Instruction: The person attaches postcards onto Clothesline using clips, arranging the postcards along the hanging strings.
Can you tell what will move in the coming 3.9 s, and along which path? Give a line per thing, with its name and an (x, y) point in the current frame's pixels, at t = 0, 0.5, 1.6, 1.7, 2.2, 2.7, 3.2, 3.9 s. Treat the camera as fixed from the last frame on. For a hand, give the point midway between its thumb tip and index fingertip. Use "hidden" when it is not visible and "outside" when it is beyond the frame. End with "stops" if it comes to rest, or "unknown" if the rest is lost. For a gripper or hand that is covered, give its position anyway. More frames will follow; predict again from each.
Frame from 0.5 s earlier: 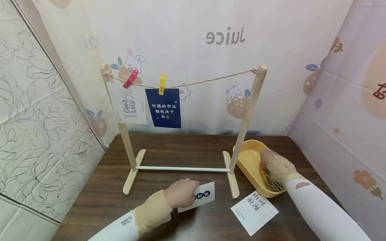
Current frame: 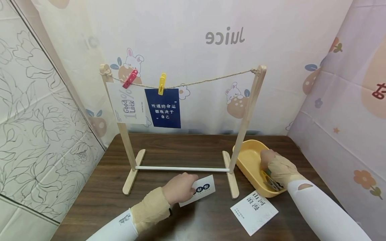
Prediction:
white postcard with blue circles: (197, 190) (198, 179) (197, 157) (197, 156) (197, 149) (198, 143) (200, 135) (201, 123)
light blue clothespin: hidden hidden (267, 158) (267, 158) (266, 152) (265, 147) (262, 141) (258, 136)
left hand: (201, 190) (201, 179) (199, 160) (199, 159) (198, 152) (200, 144) (203, 136) (204, 124)

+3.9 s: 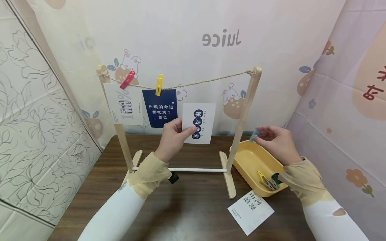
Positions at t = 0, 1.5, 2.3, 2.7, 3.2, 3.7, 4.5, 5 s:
white postcard with blue circles: (198, 123) (194, 110) stops
light blue clothespin: (254, 136) (241, 125) (230, 113) (224, 102) (214, 91) (206, 81) (196, 76) (194, 82)
left hand: (201, 125) (197, 111) stops
right hand: (262, 135) (249, 126) (239, 113) (233, 103) (223, 91) (214, 76) (204, 67) (201, 73)

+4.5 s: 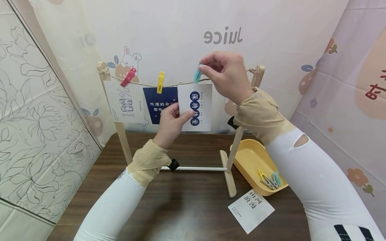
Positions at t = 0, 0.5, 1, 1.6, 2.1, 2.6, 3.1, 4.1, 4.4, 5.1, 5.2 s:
light blue clothespin: (198, 74) (196, 80) stops
left hand: (198, 107) (198, 107) (198, 108) (197, 110) (198, 111) (198, 119) (199, 128) (198, 137) (199, 142) (211, 156) (213, 158)
right hand: (206, 65) (203, 71) (202, 73) (205, 72) (213, 79) (220, 92) (228, 105) (238, 122) (241, 127) (248, 133) (250, 134)

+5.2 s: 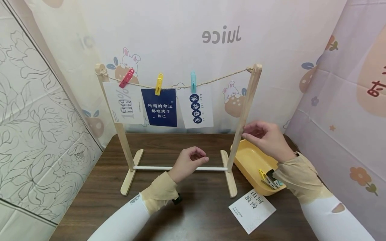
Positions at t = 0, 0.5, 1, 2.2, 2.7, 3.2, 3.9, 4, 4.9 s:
white postcard with large dark Chinese characters: (252, 211) (252, 211) (252, 211) (252, 211) (252, 211) (253, 210) (252, 211) (251, 212) (242, 216)
left hand: (213, 158) (222, 172) (230, 183) (244, 208) (250, 219) (252, 224) (251, 227) (250, 228) (233, 224)
right hand: (250, 134) (256, 142) (260, 150) (269, 170) (272, 175) (271, 175) (272, 177) (272, 177) (271, 171)

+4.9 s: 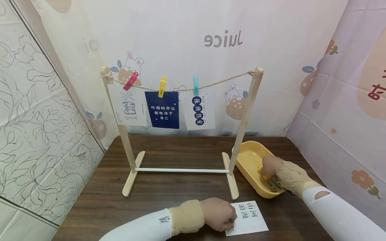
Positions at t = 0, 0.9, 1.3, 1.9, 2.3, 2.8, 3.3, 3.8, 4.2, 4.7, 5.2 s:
white postcard with large dark Chinese characters: (244, 218) (229, 214) (229, 215) (225, 214) (223, 214) (222, 211) (221, 211) (222, 204) (224, 192) (224, 179) (223, 169)
yellow clothespin: (261, 170) (256, 166) (255, 166) (255, 166) (253, 162) (257, 158) (255, 155) (253, 153) (253, 148) (255, 141) (255, 137)
left hand: (235, 227) (232, 220) (231, 219) (228, 217) (230, 215) (228, 213) (228, 205) (230, 202) (232, 190) (229, 176) (225, 166)
right hand: (272, 173) (267, 171) (267, 172) (268, 170) (264, 165) (263, 160) (261, 157) (260, 153) (259, 148) (261, 142) (261, 137)

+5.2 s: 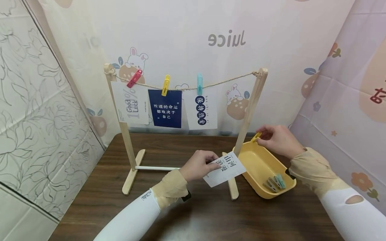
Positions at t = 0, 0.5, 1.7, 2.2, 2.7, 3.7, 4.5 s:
white postcard with large dark Chinese characters: (224, 169) (222, 160) (223, 138) (227, 132) (229, 126) (235, 114) (238, 111)
yellow clothespin: (256, 137) (257, 134) (260, 120) (262, 112) (264, 100) (262, 82) (251, 70)
left hand: (226, 166) (224, 159) (223, 137) (225, 132) (229, 125) (234, 113) (237, 110)
right hand: (263, 138) (264, 134) (269, 121) (271, 113) (275, 100) (274, 81) (263, 69)

